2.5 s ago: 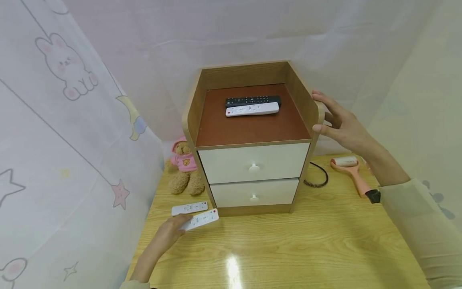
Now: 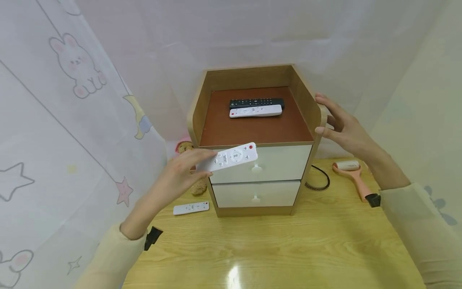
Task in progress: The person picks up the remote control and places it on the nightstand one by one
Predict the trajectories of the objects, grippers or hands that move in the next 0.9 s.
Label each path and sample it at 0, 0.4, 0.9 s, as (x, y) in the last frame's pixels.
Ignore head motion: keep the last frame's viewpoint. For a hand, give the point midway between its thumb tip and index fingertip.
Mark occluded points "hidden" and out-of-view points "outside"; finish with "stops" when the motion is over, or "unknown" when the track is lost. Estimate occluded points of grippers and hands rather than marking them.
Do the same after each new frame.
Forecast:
white remote control: (227, 158) (240, 147) (252, 131)
left hand: (207, 165) (219, 152) (232, 136)

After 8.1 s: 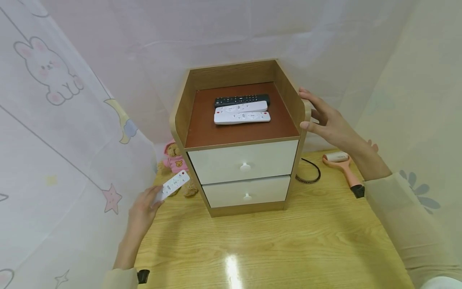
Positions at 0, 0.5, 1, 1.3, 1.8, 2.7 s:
white remote control: (172, 186) (168, 177) (157, 169) (152, 164) (148, 154) (168, 130)
left hand: (156, 195) (152, 188) (143, 179) (137, 175) (129, 166) (145, 139)

